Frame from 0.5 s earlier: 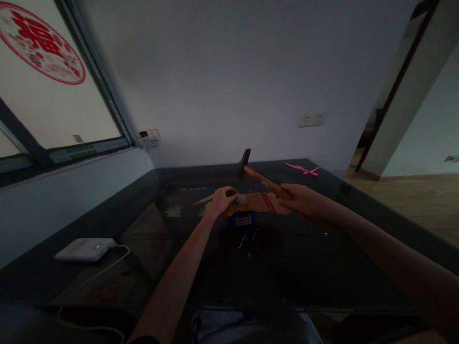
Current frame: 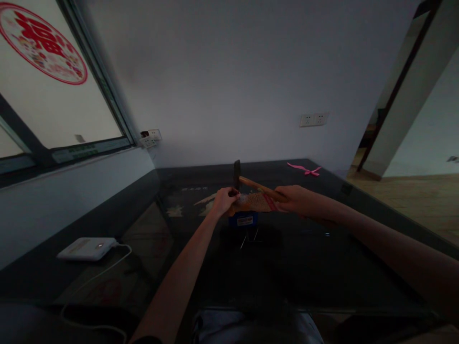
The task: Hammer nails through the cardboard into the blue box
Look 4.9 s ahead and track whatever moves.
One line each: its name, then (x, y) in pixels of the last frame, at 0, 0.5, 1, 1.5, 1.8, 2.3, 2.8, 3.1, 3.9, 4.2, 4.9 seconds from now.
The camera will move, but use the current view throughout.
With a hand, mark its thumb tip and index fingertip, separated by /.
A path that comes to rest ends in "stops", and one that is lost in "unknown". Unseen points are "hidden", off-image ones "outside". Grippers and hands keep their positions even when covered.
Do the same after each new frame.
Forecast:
wooden-handled hammer: (265, 190) (268, 185) (266, 189) (266, 193) (268, 194) (283, 192) (293, 194) (294, 194) (290, 197) stops
thin metal nail: hidden hidden hidden hidden hidden hidden hidden hidden hidden (253, 235) (256, 223)
left hand: (238, 195)/(239, 194) (238, 196)/(239, 195) (239, 196)/(239, 195) (239, 196)/(239, 195) (239, 196)/(239, 195) (237, 196)/(238, 187) (252, 220)/(256, 216) (251, 240)/(252, 237) (250, 239)/(250, 240) (251, 238)/(254, 237) (257, 225)/(257, 222)
right hand: (276, 205)/(279, 203) (277, 204)/(280, 202) (276, 207)/(277, 204) (276, 210)/(275, 207) (276, 210)/(276, 207) (280, 206)/(279, 205) (287, 204)/(288, 202) (287, 206)/(289, 202) (284, 208)/(285, 205) stops

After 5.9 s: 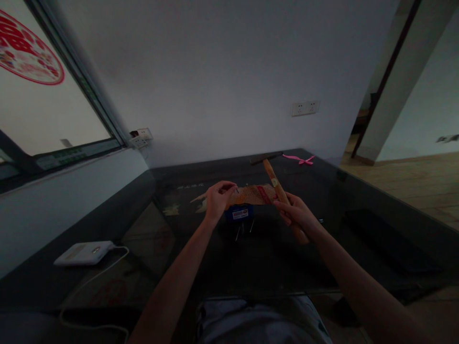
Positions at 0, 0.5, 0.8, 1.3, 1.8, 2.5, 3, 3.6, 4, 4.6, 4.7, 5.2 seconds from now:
wooden-handled hammer: (279, 190) (277, 190) (275, 191) (275, 191) (273, 191) (272, 184) (266, 186) (265, 179) (266, 181) (267, 185) (268, 186) (282, 189)

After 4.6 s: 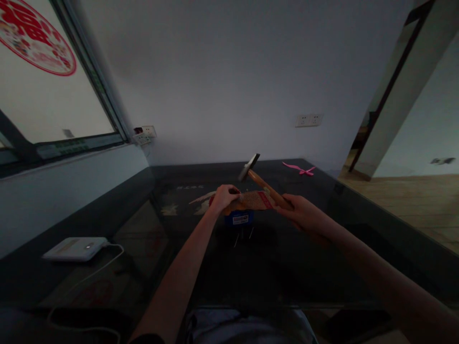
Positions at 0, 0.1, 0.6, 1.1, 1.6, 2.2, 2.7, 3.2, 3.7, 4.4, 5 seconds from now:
wooden-handled hammer: (272, 192) (272, 193) (286, 196) (286, 199) (287, 199) (286, 199) (286, 200) (284, 200) (284, 201) (281, 200) (272, 188)
thin metal nail: (237, 241) (237, 241) (237, 241) (237, 241) (233, 240) (240, 233) (243, 209) (241, 191) (244, 194) (243, 195) (240, 194)
left hand: (240, 195)/(239, 193) (240, 195)/(240, 193) (239, 192)/(239, 188) (243, 229)/(239, 231) (230, 235)/(231, 237) (236, 236)/(241, 234) (242, 213)/(241, 207) (240, 188)/(238, 188) (243, 191)/(243, 191) stops

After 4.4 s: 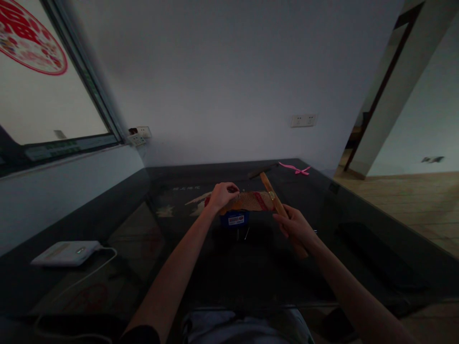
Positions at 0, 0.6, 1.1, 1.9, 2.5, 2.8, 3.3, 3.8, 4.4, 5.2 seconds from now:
wooden-handled hammer: (275, 200) (266, 189) (266, 193) (268, 192) (272, 190) (282, 193) (284, 199) (284, 199) (288, 194) (286, 198)
thin metal nail: (247, 233) (247, 233) (247, 233) (247, 233) (247, 233) (247, 233) (247, 233) (248, 233) (256, 233) (243, 190)
left hand: (238, 193)/(239, 192) (238, 193)/(238, 192) (238, 194)/(238, 193) (239, 195)/(238, 193) (239, 195)/(239, 193) (234, 192)/(235, 182) (244, 229)/(245, 230) (248, 234)/(251, 229) (254, 236)/(260, 234) (241, 189)/(242, 188)
right hand: (272, 215)/(272, 211) (275, 207)/(274, 206) (275, 210)/(275, 208) (276, 210)/(277, 209) (275, 211)/(276, 209) (280, 213)/(277, 209) (281, 213)/(280, 209) (280, 214)/(279, 210) (285, 212)/(283, 208) (283, 209)/(284, 219)

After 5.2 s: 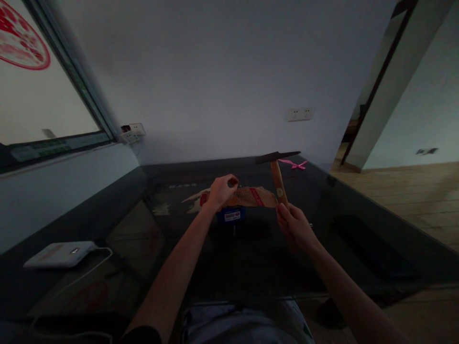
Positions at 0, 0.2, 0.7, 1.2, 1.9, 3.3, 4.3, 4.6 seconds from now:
wooden-handled hammer: (280, 193) (279, 193) (277, 193) (276, 194) (266, 179) (267, 178) (272, 187) (277, 195)
left hand: (236, 185)/(237, 184) (236, 186)/(237, 185) (237, 188)/(238, 186) (236, 189)/(237, 188) (237, 190)/(237, 189) (237, 191)/(237, 189) (235, 185)/(234, 178) (234, 217)/(239, 215)
right hand: (277, 205)/(279, 214) (275, 205)/(279, 215) (274, 206)/(279, 216) (273, 207)/(277, 216) (276, 193)/(285, 198) (274, 190)/(283, 196) (277, 200)/(278, 208) (276, 207)/(279, 214)

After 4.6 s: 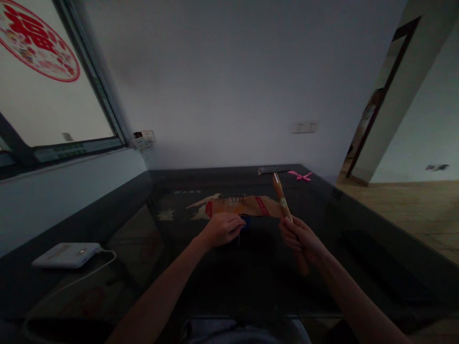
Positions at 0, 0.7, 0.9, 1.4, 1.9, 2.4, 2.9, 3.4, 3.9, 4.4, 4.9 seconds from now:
wooden-handled hammer: (284, 205) (282, 212) (282, 210) (284, 210) (282, 211) (283, 210) (282, 212) (282, 213) (282, 200) (274, 192) (276, 191)
thin metal nail: (239, 240) (240, 240) (240, 240) (247, 234) (246, 203) (246, 193) (246, 195) stops
left hand: (240, 225)/(245, 223) (238, 243)/(238, 242) (238, 243)/(239, 242) (244, 238)/(247, 237) (245, 205)/(244, 204) (247, 192)/(245, 191) (246, 195)/(246, 194) stops
right hand: (284, 218)/(285, 224) (280, 222)/(285, 228) (279, 222)/(285, 228) (280, 223)/(284, 226) (279, 224)/(282, 226) (279, 223)/(283, 225) (278, 224)/(281, 226) (278, 224)/(282, 226) (283, 215)/(287, 219) (285, 206)/(292, 210) (285, 204)/(292, 209)

